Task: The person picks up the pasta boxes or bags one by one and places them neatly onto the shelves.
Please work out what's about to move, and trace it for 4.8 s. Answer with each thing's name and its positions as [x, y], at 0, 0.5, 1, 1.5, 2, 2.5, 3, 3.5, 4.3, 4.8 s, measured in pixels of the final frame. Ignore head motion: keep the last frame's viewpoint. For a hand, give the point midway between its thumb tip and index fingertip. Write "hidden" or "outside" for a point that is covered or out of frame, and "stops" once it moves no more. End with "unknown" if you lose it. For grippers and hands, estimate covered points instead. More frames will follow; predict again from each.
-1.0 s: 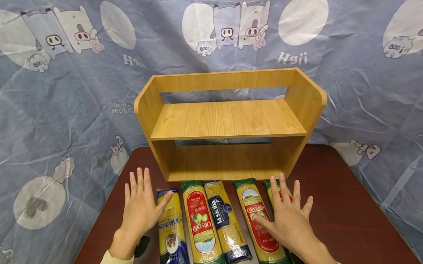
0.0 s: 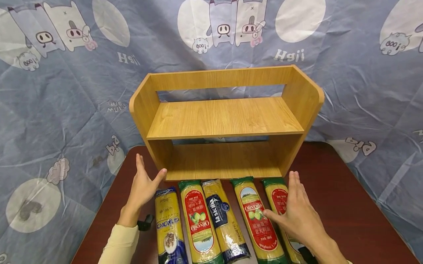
green and red Olivoila spaghetti bag: [285, 217] [285, 217] [285, 217] [285, 217] [285, 217] [285, 217] [285, 217] [289, 215] [292, 216] [294, 216]
left hand: [155, 162] [153, 158] [154, 153] [160, 149] [164, 150] [162, 150] stops
right hand: [282, 192] [293, 194] [299, 203] [299, 210] [299, 220] [300, 222] [298, 227] [296, 232] [298, 230] [302, 228]

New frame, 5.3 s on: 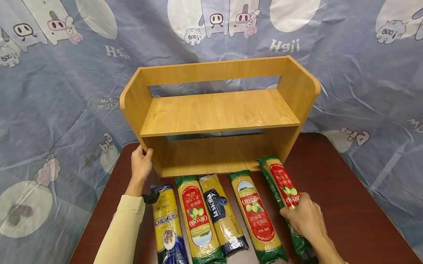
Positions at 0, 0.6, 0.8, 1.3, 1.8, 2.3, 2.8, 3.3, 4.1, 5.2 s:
green and red Olivoila spaghetti bag: [290, 200] [279, 178] [276, 172] [266, 162] [265, 162] [263, 163] stops
right hand: [296, 204] [286, 181] [281, 177] [271, 166] [271, 165] [269, 165] [268, 164] [268, 162] [269, 159] [267, 166]

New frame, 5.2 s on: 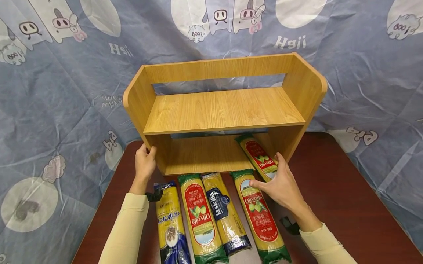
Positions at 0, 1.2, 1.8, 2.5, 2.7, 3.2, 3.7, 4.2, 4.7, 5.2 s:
green and red Olivoila spaghetti bag: [258, 212] [258, 212] [258, 212] [258, 212] [258, 212] [259, 212] [260, 212] [262, 211] [266, 207] [262, 193]
right hand: [271, 166] [267, 199] [266, 207] [262, 214] [263, 218] [265, 220] [266, 218] [267, 215] [272, 211] [269, 194]

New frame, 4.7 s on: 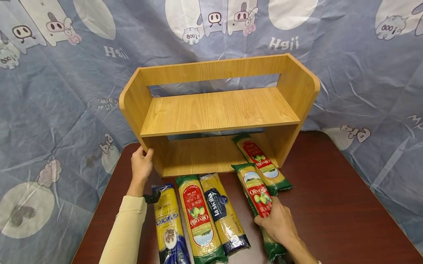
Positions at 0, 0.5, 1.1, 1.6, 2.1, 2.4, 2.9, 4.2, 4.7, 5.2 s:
green and red Olivoila spaghetti bag: [263, 206] [260, 192] [251, 178] [245, 168] [237, 164] [233, 163] [231, 163] stops
right hand: [269, 209] [266, 193] [258, 179] [250, 169] [242, 163] [237, 163] [235, 168] [233, 164] [235, 159] [234, 159]

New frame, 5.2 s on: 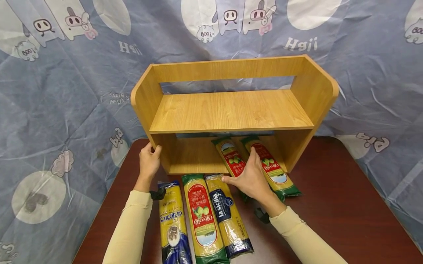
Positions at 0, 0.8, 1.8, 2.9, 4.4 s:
navy and clear La Sicilia spaghetti bag: [227, 213] [227, 213] [227, 213] [227, 213] [235, 209]
right hand: [243, 161] [240, 180] [234, 217] [235, 224] [248, 216]

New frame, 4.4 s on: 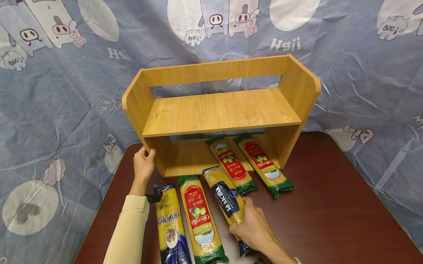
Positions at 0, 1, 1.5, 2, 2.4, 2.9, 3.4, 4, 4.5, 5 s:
navy and clear La Sicilia spaghetti bag: [230, 207] [259, 179] [268, 159] [271, 147] [275, 133] [277, 119] [279, 114] [274, 111] [272, 110] [270, 110]
right hand: [243, 213] [272, 182] [283, 166] [284, 154] [288, 139] [289, 128] [289, 123] [284, 117] [281, 113] [281, 99]

